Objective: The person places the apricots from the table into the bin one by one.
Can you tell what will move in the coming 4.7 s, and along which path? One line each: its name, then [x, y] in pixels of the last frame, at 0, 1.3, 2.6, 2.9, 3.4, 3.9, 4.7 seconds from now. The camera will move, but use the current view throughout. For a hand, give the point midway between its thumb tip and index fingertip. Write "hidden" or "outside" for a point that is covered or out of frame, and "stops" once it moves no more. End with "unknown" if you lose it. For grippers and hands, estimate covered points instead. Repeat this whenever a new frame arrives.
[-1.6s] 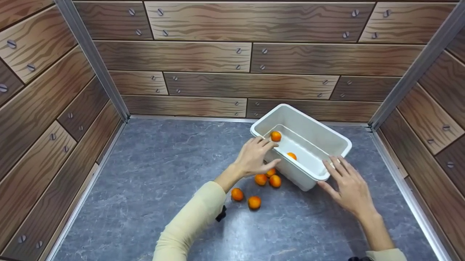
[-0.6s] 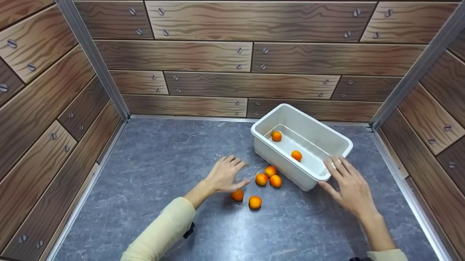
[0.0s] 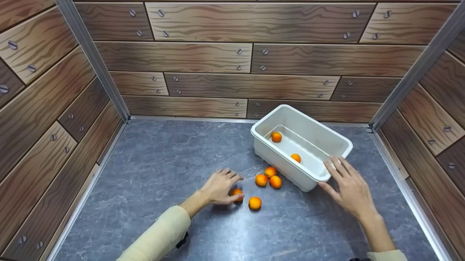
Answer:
orange apricot: [238, 195] [239, 192] [256, 169] [262, 161] [271, 151] [279, 145] [291, 146]
left hand: [250, 189] [248, 194] [263, 171] [270, 164] [278, 153] [286, 149] [296, 150]

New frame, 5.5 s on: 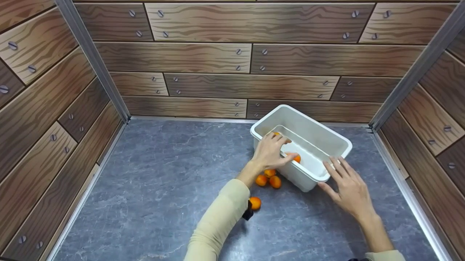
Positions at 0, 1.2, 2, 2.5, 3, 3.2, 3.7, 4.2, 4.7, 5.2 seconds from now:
orange apricot: [255, 203] [255, 203] [255, 203] [255, 203] [255, 203] [255, 203] [255, 203] [255, 203] [256, 195] [261, 182]
left hand: [297, 152] [286, 159] [275, 173] [265, 187] [264, 199] [264, 203] [264, 205] [263, 204] [263, 196] [268, 184]

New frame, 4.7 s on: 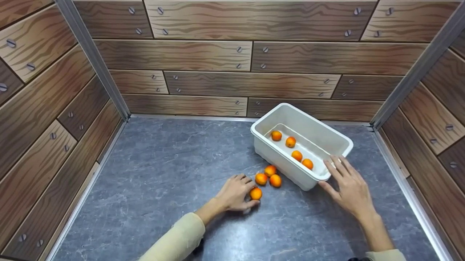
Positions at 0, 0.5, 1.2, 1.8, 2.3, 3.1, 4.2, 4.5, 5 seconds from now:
orange apricot: [256, 194] [261, 181] [271, 164] [274, 152] [281, 147] [293, 148] [299, 155] stops
left hand: [264, 195] [268, 183] [278, 166] [282, 154] [288, 150] [299, 151] [293, 152] [291, 154] [285, 161]

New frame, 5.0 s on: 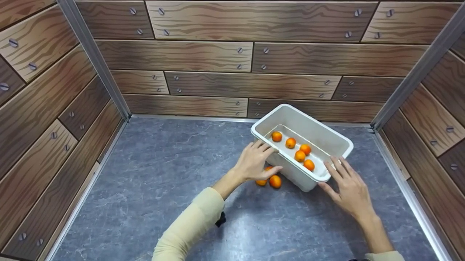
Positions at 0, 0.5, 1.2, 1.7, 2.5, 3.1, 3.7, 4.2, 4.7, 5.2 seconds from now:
orange apricot: [261, 181] [261, 181] [261, 181] [263, 182] [261, 182] [260, 179] [261, 166] [264, 153] [276, 147] [287, 150]
left hand: [285, 162] [275, 172] [272, 182] [270, 182] [268, 184] [267, 181] [267, 168] [270, 157] [281, 150] [294, 152]

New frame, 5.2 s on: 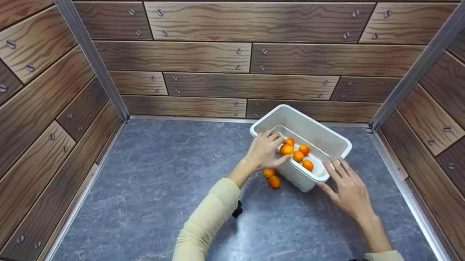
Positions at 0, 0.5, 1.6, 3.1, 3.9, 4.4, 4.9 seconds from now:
orange apricot: [286, 150] [298, 154] [309, 162] stops
left hand: [293, 152] [303, 156] [294, 157] [279, 177] [280, 180] [278, 179] [275, 177]

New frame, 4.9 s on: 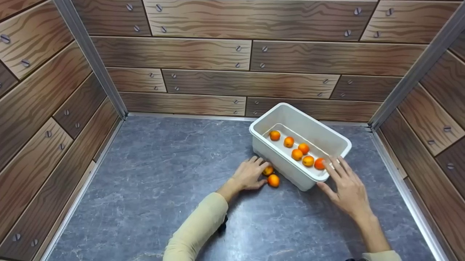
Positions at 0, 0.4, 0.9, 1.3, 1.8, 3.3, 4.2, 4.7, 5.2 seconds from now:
orange apricot: [268, 170] [268, 170] [267, 170] [264, 169] [263, 160] [285, 142] hidden hidden hidden
left hand: [274, 175] [273, 173] [273, 172] [271, 170] [269, 163] [290, 146] [293, 149] [290, 157] [283, 170]

